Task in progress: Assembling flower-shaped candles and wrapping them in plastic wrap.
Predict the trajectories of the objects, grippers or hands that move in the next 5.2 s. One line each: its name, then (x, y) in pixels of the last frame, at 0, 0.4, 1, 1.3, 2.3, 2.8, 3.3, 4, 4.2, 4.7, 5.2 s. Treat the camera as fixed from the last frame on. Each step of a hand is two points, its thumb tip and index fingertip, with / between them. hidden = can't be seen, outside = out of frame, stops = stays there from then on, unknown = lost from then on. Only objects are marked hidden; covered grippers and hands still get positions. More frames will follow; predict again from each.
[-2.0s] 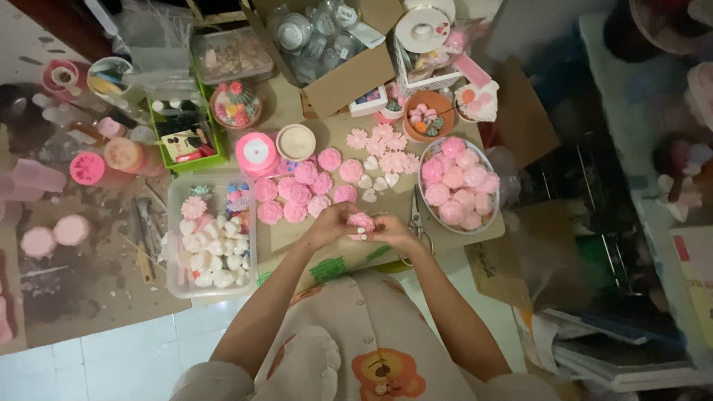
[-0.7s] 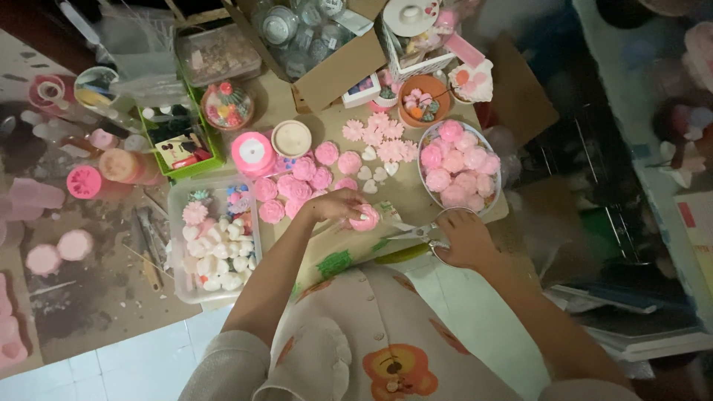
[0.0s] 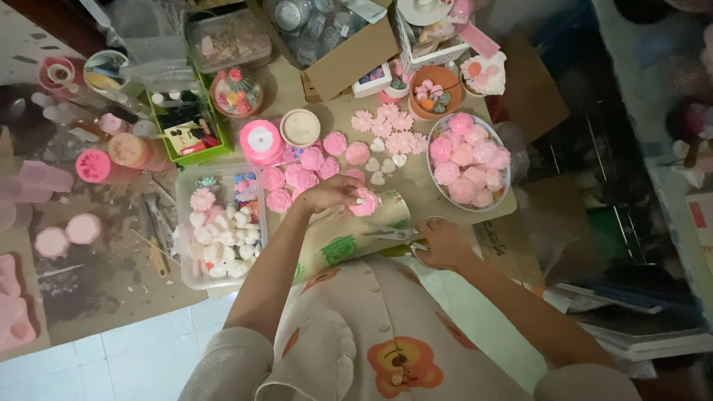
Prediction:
pink rose candle: (363, 203) (361, 198) (361, 189) (366, 154) (423, 151) (418, 164) (428, 177) (429, 229) (430, 250) (417, 241) (407, 186)
metal scissors: (403, 235) (385, 239) (357, 232) (403, 221) (463, 281) stops
left hand: (359, 202)/(367, 193) (357, 196)/(364, 184) (358, 189)/(364, 179) (357, 149)/(363, 144) (400, 142)/(415, 137) (394, 150)/(413, 151) (407, 166)/(428, 161) (429, 218)/(452, 186) (430, 221)/(449, 192) (410, 222)/(433, 230) (401, 196)/(415, 170)
right hand: (415, 252)/(419, 227) (394, 256)/(401, 236) (364, 250)/(376, 237) (398, 238)/(411, 229) (453, 196)/(443, 178) (444, 188)/(440, 197) (436, 176)/(434, 159) (438, 207)/(478, 180) (438, 219)/(456, 205) (441, 228)/(447, 217) (470, 205)/(483, 183)

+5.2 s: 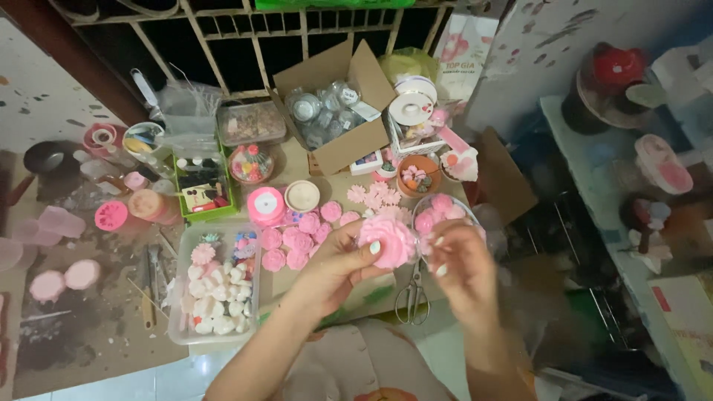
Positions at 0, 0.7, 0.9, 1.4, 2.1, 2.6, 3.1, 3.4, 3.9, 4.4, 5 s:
pink rose candle: (385, 242) (381, 249) (384, 251) (392, 242) (398, 252) (404, 253) (404, 243) (402, 247) (395, 236) (380, 241) (374, 254)
left hand: (380, 249)/(393, 230) (371, 255)/(385, 233) (375, 260)/(388, 237) (389, 254)/(394, 231) (394, 263)/(396, 231) (406, 278)/(407, 213) (405, 266)/(392, 215) (404, 272)/(398, 233) (390, 259)/(386, 223) (358, 221)/(371, 216) (367, 221)/(360, 214)
right hand: (435, 259)/(444, 241) (425, 249)/(427, 248) (432, 234)/(431, 232) (399, 241)/(406, 226) (398, 241)/(378, 237) (423, 266)/(419, 245) (438, 257)/(448, 219) (426, 243)/(435, 236) (448, 227)/(449, 218) (403, 241)/(410, 234) (386, 239)/(388, 235)

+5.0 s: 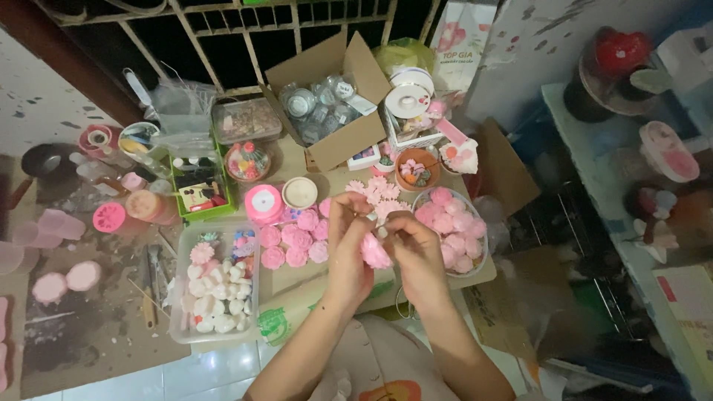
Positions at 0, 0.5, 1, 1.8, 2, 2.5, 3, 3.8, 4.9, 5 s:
pink rose candle: (375, 251) (360, 248) (364, 251) (360, 237) (361, 236) (363, 238) (352, 239) (365, 241) (381, 243) (382, 238)
left hand: (368, 218)/(361, 211) (343, 207)/(350, 240) (352, 211)/(354, 240) (355, 199)/(354, 226) (356, 199)/(353, 223) (357, 197)/(358, 225) (339, 194)/(342, 230) (356, 187)/(353, 230) (373, 202)/(392, 226) (365, 199)/(383, 226)
right hand: (388, 235)/(389, 231) (421, 232)/(409, 223) (380, 283)/(396, 266) (377, 268)/(387, 252) (379, 265)/(386, 251) (390, 258)/(400, 253) (439, 233)/(452, 223) (378, 278)/(396, 268) (389, 246)/(399, 243) (396, 245)/(393, 236)

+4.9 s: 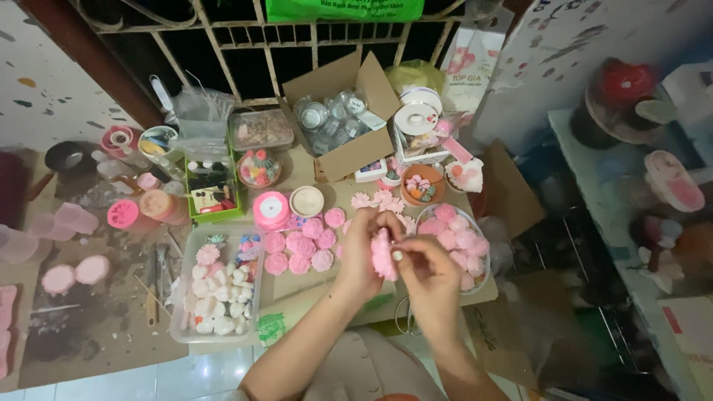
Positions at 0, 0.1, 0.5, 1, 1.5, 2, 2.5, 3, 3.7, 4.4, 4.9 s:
pink rose candle: (383, 255) (385, 250) (404, 229) (415, 229) (394, 261) (437, 247) (442, 223) (444, 230) stops
roll of plastic wrap: (323, 312) (323, 312) (323, 312) (323, 312) (323, 312) (323, 312) (339, 283) (328, 277) (313, 279) (310, 283) (316, 288)
left hand: (379, 213)/(397, 238) (372, 210)/(388, 237) (388, 210)/(402, 206) (419, 231)/(417, 193) (398, 252)/(395, 238) (402, 245)/(407, 246) (239, 298)/(246, 297) (256, 318)/(255, 320) (273, 323)/(268, 314) (316, 294)/(312, 279) (304, 286)/(304, 282)
right hand: (392, 258)/(402, 255) (399, 256)/(397, 247) (421, 244)/(417, 224) (406, 257)/(419, 209) (397, 270)/(408, 239) (432, 253)/(446, 235) (436, 229)/(450, 210) (381, 270)/(377, 273) (338, 282)/(339, 264) (336, 276)/(334, 272) (334, 274)/(333, 271)

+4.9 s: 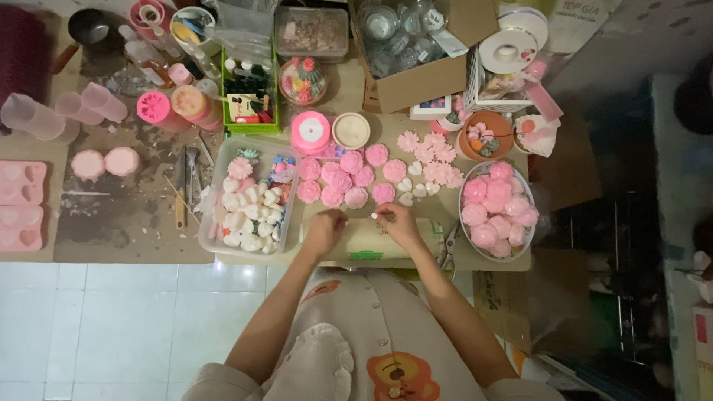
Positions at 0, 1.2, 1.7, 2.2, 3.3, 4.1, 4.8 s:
white heart candle: (405, 199) (405, 199) (405, 199) (405, 196) (372, 194) (361, 211) (366, 215)
left hand: (344, 223)/(345, 219) (362, 230)/(368, 227) (361, 233)/(366, 229) (365, 211)/(371, 207) (365, 197)/(368, 194) (359, 195)/(367, 193) (353, 195)/(357, 203)
right hand: (376, 216)/(375, 213) (423, 218)/(434, 218) (420, 203)/(429, 197) (407, 203)/(413, 190) (375, 195)/(374, 196) (361, 219)/(355, 209) (367, 219)/(367, 211)

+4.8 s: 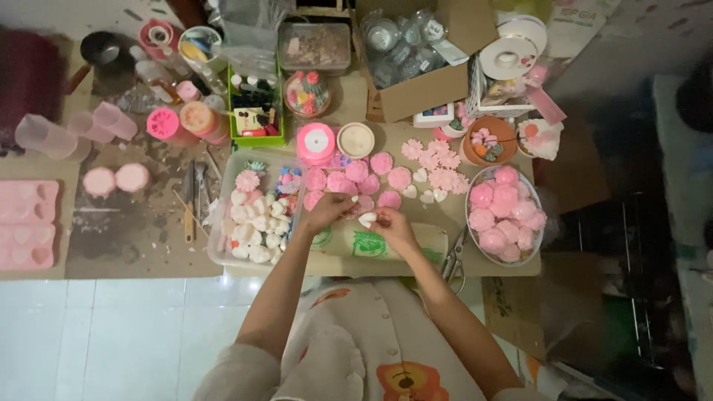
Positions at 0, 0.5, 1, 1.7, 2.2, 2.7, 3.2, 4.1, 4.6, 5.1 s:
metal scissors: (453, 258) (453, 258) (453, 258) (453, 258) (453, 258) (457, 258) (426, 249) (394, 252) (392, 255) (403, 245)
white heart candle: (368, 219) (368, 217) (366, 220) (366, 214) (365, 218) (365, 217) (368, 215) (365, 212) (366, 210) (377, 180)
left hand: (355, 200)/(358, 208) (361, 214)/(363, 211) (364, 214)/(366, 211) (364, 218)/(366, 210) (364, 216)/(368, 211) (364, 216)/(368, 212) (365, 217)/(371, 212) (361, 211)/(366, 207) (360, 210)/(368, 205) (372, 187)/(377, 181)
right hand: (369, 224)/(369, 216) (370, 223)/(369, 215) (367, 225)/(368, 218) (369, 221)/(368, 215) (420, 220)/(422, 216) (445, 267)/(457, 271) (430, 273)/(451, 251) (397, 269)/(413, 245) (394, 271)/(412, 256) (394, 259)/(406, 249)

